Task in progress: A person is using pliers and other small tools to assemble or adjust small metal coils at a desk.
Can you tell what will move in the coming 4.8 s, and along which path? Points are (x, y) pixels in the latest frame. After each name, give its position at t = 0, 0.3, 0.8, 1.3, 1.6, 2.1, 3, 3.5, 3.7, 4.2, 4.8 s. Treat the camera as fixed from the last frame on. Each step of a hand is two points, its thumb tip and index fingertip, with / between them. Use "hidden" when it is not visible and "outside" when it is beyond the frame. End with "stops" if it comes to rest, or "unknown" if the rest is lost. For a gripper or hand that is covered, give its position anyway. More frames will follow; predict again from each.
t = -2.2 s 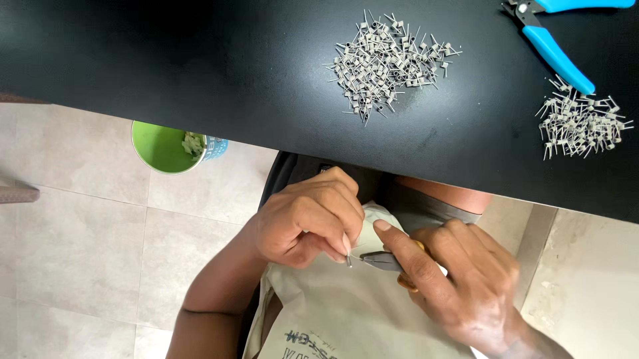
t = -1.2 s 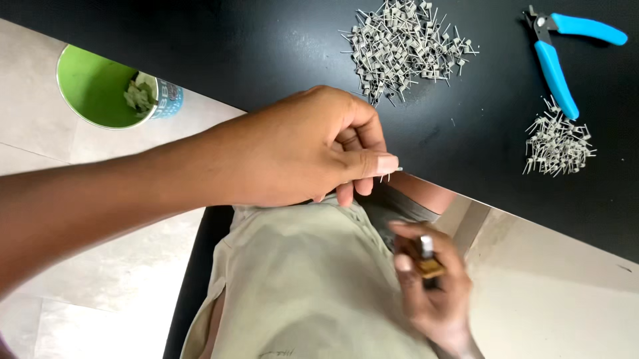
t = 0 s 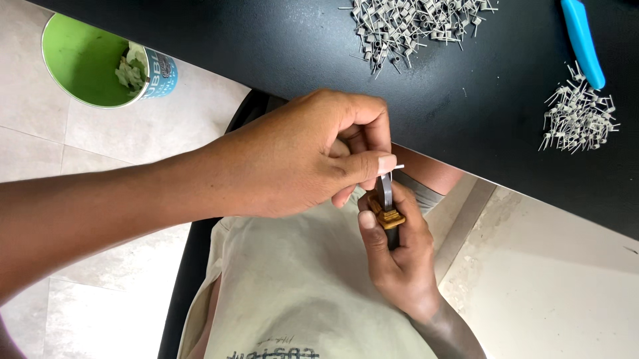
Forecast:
yellow-handled pliers: (390, 216) (380, 219) (388, 222) (545, 229) outside (589, 130) (611, 113) outside (629, 167) (543, 77) (531, 99)
wooden-handled metal rod tool: (371, 170) (366, 172) (360, 173) (463, 146) (477, 96) outside outside outside outside (407, 237) (406, 214)
small metal coil spring: (386, 173) (380, 174) (374, 175) (477, 154) (524, 121) hidden hidden hidden hidden hidden hidden
left hand: (391, 162)/(372, 177) (385, 165)/(363, 180) (379, 165)/(358, 183) (468, 118)/(452, 148) (488, 79)/(466, 96) outside outside outside outside (461, 244)/(443, 251) (454, 227)/(437, 226)
right hand: (368, 212)/(368, 188) (357, 216)/(364, 192) (367, 216)/(366, 189) (518, 223)/(523, 181) (607, 232)/(623, 210) (591, 95)/(595, 99) (592, 76)/(609, 79) outside (637, 141)/outside (526, 29)/(527, 20) (526, 82)/(528, 66)

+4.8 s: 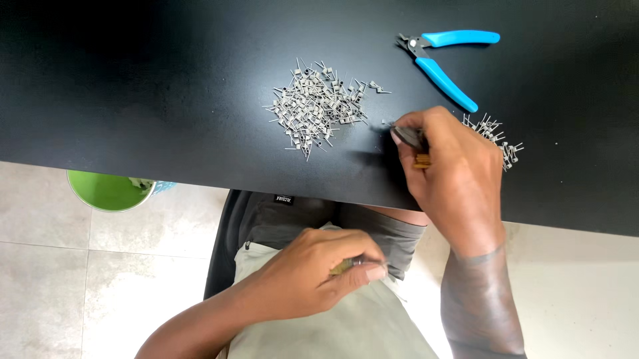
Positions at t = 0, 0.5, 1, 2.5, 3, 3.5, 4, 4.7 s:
yellow-handled pliers: (421, 157) (473, 232) (442, 250) (383, 254) (383, 252) (384, 267) (434, 322) (409, 300)
wooden-handled metal rod tool: (346, 265) (351, 231) (335, 230) (331, 242) (317, 240) (313, 243) (338, 343) (333, 286)
small metal coil spring: hidden (405, 210) (369, 211) (351, 233) (349, 225) (348, 236) (352, 358) (357, 286)
small metal coil spring: (385, 124) (381, 149) stops
left hand: (380, 269)/(377, 269) (376, 236)/(396, 193) (357, 234)/(364, 211) (340, 237)/(346, 240) (338, 231)/(344, 234) (343, 232)/(341, 252) (348, 347)/outside outside
right hand: (416, 145)/(409, 136) (404, 217)/(428, 210) (417, 241)/(451, 233) (357, 247)/(357, 239) (357, 247)/(355, 238) (360, 257)/(359, 241) (402, 319)/(386, 294) (368, 275)/(373, 280)

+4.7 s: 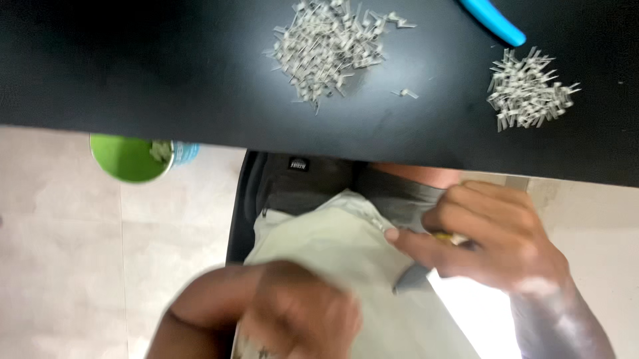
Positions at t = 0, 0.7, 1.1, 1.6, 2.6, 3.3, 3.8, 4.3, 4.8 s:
yellow-handled pliers: (439, 254) (453, 225) (418, 211) (418, 215) (418, 220) (449, 290) (432, 258) (465, 234) (413, 227)
wooden-handled metal rod tool: (351, 237) (347, 183) (345, 182) (359, 180) (334, 195) (358, 313) (360, 301) (383, 277) (362, 191)
small metal coil spring: (378, 237) (385, 167) (385, 167) (389, 168) (379, 182) (371, 327) (367, 300) (410, 280) (382, 182)
left hand: (292, 355)/(290, 339) (380, 176)/(388, 167) (373, 184)/(383, 166) (375, 181)/(383, 165) (368, 183)/(368, 194) (363, 314)/(366, 354) (368, 290)/(350, 333) (408, 283)/(414, 329) (370, 185)/(375, 198)
right hand: (391, 228)/(398, 233) (422, 221)/(421, 189) (390, 208)/(388, 172) (390, 210)/(389, 182) (389, 211)/(388, 197) (433, 282)/(402, 257) (417, 240)/(390, 238) (461, 232)/(411, 217) (390, 213)/(384, 185)

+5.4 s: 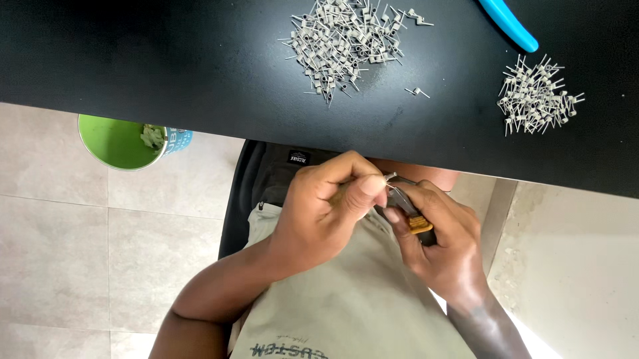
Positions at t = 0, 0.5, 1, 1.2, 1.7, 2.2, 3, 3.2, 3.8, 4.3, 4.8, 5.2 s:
yellow-handled pliers: (419, 223) (438, 223) (434, 219) (439, 211) (435, 215) (418, 232) (402, 234) (405, 231) (402, 232) (397, 246) (385, 245) (388, 245)
wooden-handled metal rod tool: (359, 189) (362, 216) (364, 202) (372, 187) (369, 188) (336, 225) (320, 236) (330, 236) (334, 234) (334, 237) (332, 235) (315, 243)
small metal coil spring: (386, 182) (391, 196) (381, 181) (385, 173) (377, 184) (347, 225) (328, 238) (337, 238) (341, 235) (337, 234) (335, 235) (319, 246)
left hand: (377, 181)/(376, 205) (387, 179)/(385, 228) (359, 174)/(379, 175) (369, 190)/(379, 174) (367, 190)/(366, 179) (332, 222)/(344, 221) (316, 223)/(321, 232) (324, 225)/(334, 232) (328, 221)/(336, 232) (333, 235)/(328, 235) (319, 234)/(328, 232) (318, 231)/(310, 236)
right hand: (390, 209)/(390, 191) (417, 204)/(404, 195) (431, 200)/(401, 187) (436, 189)/(400, 179) (460, 181)/(403, 176) (420, 207)/(385, 186) (406, 208)/(366, 184) (414, 204)/(360, 183) (401, 204)/(363, 185) (410, 216)/(370, 194) (404, 214)/(359, 195) (385, 215)/(357, 206)

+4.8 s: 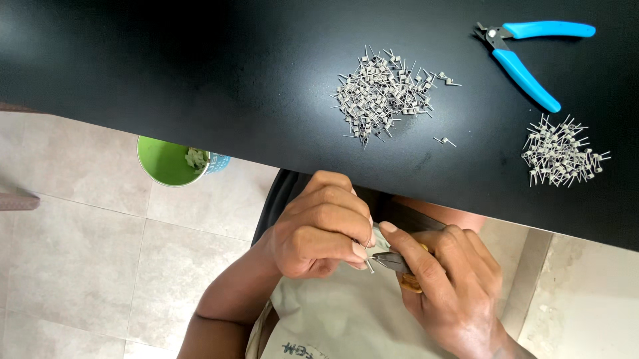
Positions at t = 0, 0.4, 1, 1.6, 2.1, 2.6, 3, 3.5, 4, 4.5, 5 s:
yellow-handled pliers: (411, 274) (414, 273) (412, 276) (393, 263) (390, 266) (397, 259) (395, 258) (398, 260) (471, 204) (503, 165) (503, 165)
blue-handled wire cutters: (522, 51) (522, 51) (522, 51) (522, 51) (522, 51) (522, 51) (522, 51) (522, 51) (522, 51) (522, 51) outside
wooden-handled metal rod tool: (364, 258) (350, 264) (346, 286) (370, 206) (360, 210) (371, 224) (371, 222) (366, 223) (373, 202) (427, 187) (482, 163)
small metal coil spring: (367, 258) (353, 266) (348, 289) (385, 206) (384, 202) (385, 223) (384, 222) (378, 223) (388, 190) (440, 164) (503, 107)
left hand: (354, 256)/(361, 255) (353, 253)/(346, 257) (349, 278)/(349, 275) (393, 197)/(375, 216) (385, 193)/(371, 204) (390, 215)/(374, 228) (385, 215)/(370, 228) (382, 216)/(366, 229) (367, 192)/(369, 191) (422, 168)/(418, 171) (484, 114)/(478, 119)
right hand: (430, 248)/(390, 226) (412, 247)/(387, 235) (404, 246)/(384, 247) (380, 268)/(375, 237) (377, 270)/(373, 240) (382, 260)/(383, 239) (382, 255)/(383, 241) (384, 256)/(385, 234) (456, 201)/(483, 176) (560, 97)/(581, 78) outside/(609, 125)

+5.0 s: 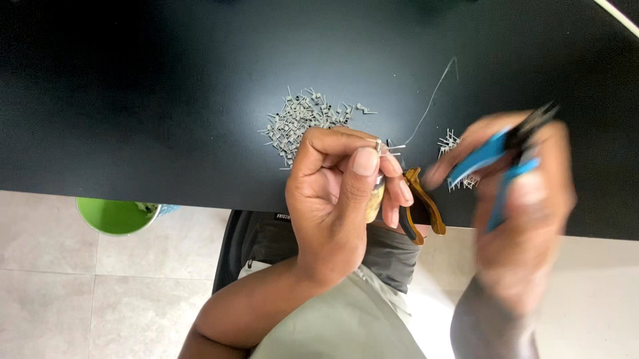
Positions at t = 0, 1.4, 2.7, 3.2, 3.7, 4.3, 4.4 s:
blue-handled wire cutters: (509, 155) (415, 187) (415, 190) (482, 198) (410, 166) (351, 159) (347, 155)
wooden-handled metal rod tool: (375, 194) (387, 198) (383, 202) (351, 176) (323, 151) (294, 132) (291, 134)
small metal coil spring: (382, 148) (399, 152) (397, 162) (374, 144) (351, 141) (321, 120) (319, 121)
left hand: (367, 156)/(368, 158) (386, 159)/(383, 161) (387, 168)/(384, 167) (365, 145)/(360, 153) (348, 134)/(335, 147) (326, 107)/(315, 122) (324, 109)/(313, 124)
right hand: (523, 176)/(471, 148) (421, 208)/(396, 189) (417, 202)/(401, 201) (493, 215)/(516, 140) (397, 158)/(403, 153) (332, 156)/(358, 145) (339, 152)/(355, 141)

